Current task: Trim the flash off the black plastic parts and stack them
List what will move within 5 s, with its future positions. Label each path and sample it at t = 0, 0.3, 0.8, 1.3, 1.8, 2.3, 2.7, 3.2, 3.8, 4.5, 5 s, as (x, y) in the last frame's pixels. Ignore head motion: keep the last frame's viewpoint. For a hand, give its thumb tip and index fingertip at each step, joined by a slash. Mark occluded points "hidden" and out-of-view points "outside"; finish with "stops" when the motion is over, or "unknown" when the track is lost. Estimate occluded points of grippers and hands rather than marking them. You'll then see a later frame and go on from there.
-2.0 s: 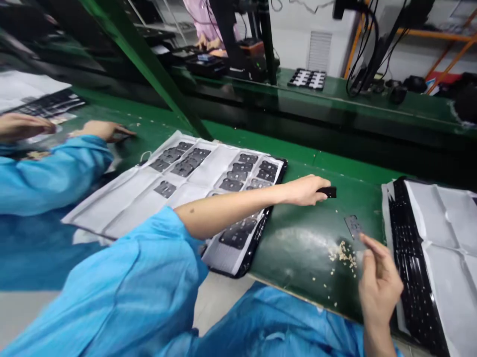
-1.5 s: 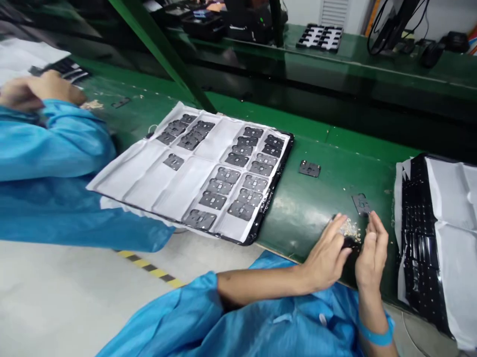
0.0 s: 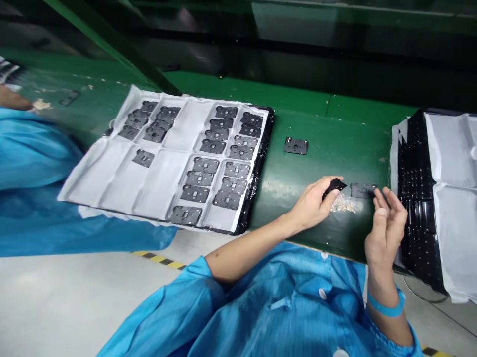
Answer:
black plastic plate with cutouts: (335, 186) (341, 200) (343, 209) (334, 206) (346, 204) (339, 209) (341, 211) (341, 209) (339, 206) (341, 199) (338, 198)
left hand: (339, 195)/(344, 184) (340, 207)/(346, 203) (333, 219)/(346, 197) (337, 207)/(327, 222) (335, 208)/(327, 214) (332, 212)/(320, 224) (330, 215)/(321, 223) (331, 213)/(321, 222) (330, 209)/(320, 217) (328, 202)/(325, 211) (327, 198)/(326, 204)
right hand: (380, 209)/(387, 192) (378, 209)/(388, 191) (352, 215)/(349, 202) (355, 216)/(348, 200) (341, 207)/(341, 206) (346, 210)/(337, 202) (347, 208)/(336, 207) (348, 211)/(337, 212) (345, 210)/(337, 211) (344, 201)/(336, 201) (344, 198)/(337, 199)

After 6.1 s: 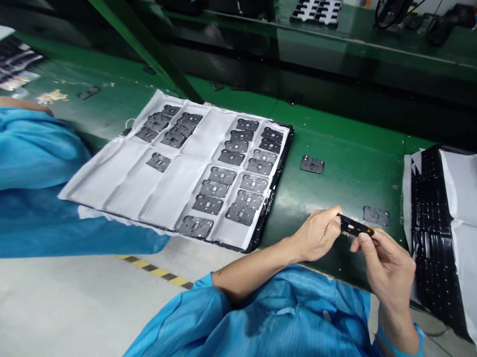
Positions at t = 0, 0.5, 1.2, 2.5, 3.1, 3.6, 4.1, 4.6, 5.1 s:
black plastic plate with cutouts: (355, 227) (371, 221) (359, 224) (354, 230) (351, 235) (347, 236) (345, 238) (334, 237) (318, 189)
left hand: (340, 219)/(335, 229) (335, 229)/(342, 234) (349, 216)/(358, 218) (349, 219)/(351, 227) (352, 227)/(349, 233) (347, 228)/(346, 235) (342, 228)/(343, 235) (327, 225)/(330, 232) (308, 184)/(312, 184)
right hand: (359, 236)/(355, 250) (376, 229)/(369, 234) (362, 232)/(358, 229) (362, 234)/(356, 223) (365, 229)/(353, 230) (359, 232)/(347, 228) (356, 235)/(347, 228) (344, 243)/(333, 229) (361, 221)/(362, 205)

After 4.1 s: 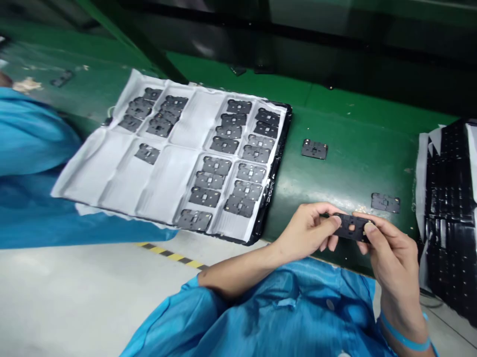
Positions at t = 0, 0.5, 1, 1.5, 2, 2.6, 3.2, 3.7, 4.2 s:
black plastic plate with cutouts: (351, 228) (337, 229) (321, 176) (316, 153) (318, 157) hidden hidden (319, 159) (318, 157)
black plastic plate with cutouts: (385, 202) (385, 202) (385, 202) (388, 205) (386, 211) (378, 213) stops
left hand: (349, 220)/(349, 225) (333, 216)/(335, 223) (311, 171)/(315, 170) (302, 150)/(305, 144) (313, 160)/(314, 160) (317, 159)/(318, 165) (318, 163)/(319, 165) (318, 158)/(319, 164) (316, 164)/(319, 168)
right hand: (364, 224)/(354, 217) (350, 234)/(338, 220) (369, 210)/(370, 192) (386, 208)/(382, 192) (387, 210)/(379, 202) (378, 211)/(370, 205) stops

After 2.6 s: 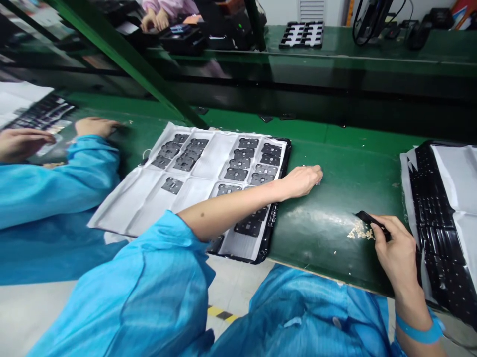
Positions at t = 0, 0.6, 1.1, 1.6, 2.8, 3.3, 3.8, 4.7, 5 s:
black plastic plate with cutouts: (373, 224) (374, 224) (374, 224) (373, 224) (357, 231) (362, 239) stops
left hand: (315, 180)/(317, 185) (316, 183)/(317, 185) (315, 180)/(316, 184) (315, 184)/(318, 188) (350, 232)/(343, 245) (348, 241)/(345, 249) (347, 243)/(344, 255) stops
right hand: (374, 223)/(366, 217) (374, 223)/(367, 218) (374, 223)/(368, 218) (374, 223)/(367, 218) (366, 230)/(363, 220) (367, 235)/(355, 235) (366, 236)/(354, 237) (367, 239)/(354, 238) (366, 235)/(355, 239)

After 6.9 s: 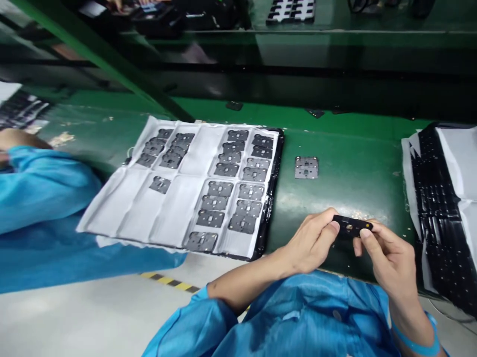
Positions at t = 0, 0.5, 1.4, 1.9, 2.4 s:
black plastic plate with cutouts: (353, 227) (350, 227) (327, 208) (341, 217) (343, 219)
left hand: (339, 221)/(333, 238) (335, 227)/(333, 235) (317, 207)/(306, 217) (331, 218)/(319, 232) (333, 220)/(322, 233)
right hand: (361, 230)/(356, 243) (357, 239)/(349, 220) (341, 219)/(339, 202) (354, 214)/(345, 212) (353, 214)/(346, 212)

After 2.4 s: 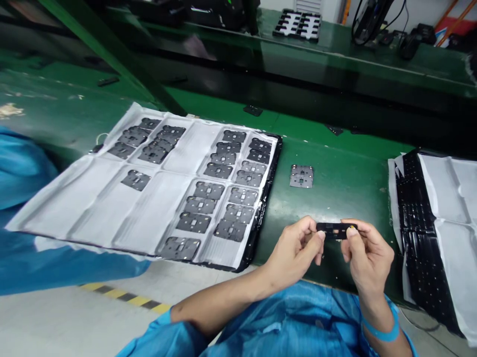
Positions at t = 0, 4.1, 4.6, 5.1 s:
black plastic plate with cutouts: (337, 231) (299, 181) stops
black plastic plate with cutouts: hidden (360, 141) (293, 117) (316, 130)
black plastic plate with cutouts: hidden (283, 120) (294, 125) (316, 131)
left hand: (329, 231)/(317, 244) (362, 148)/(366, 135) (307, 120)/(304, 114) (314, 139)/(317, 136)

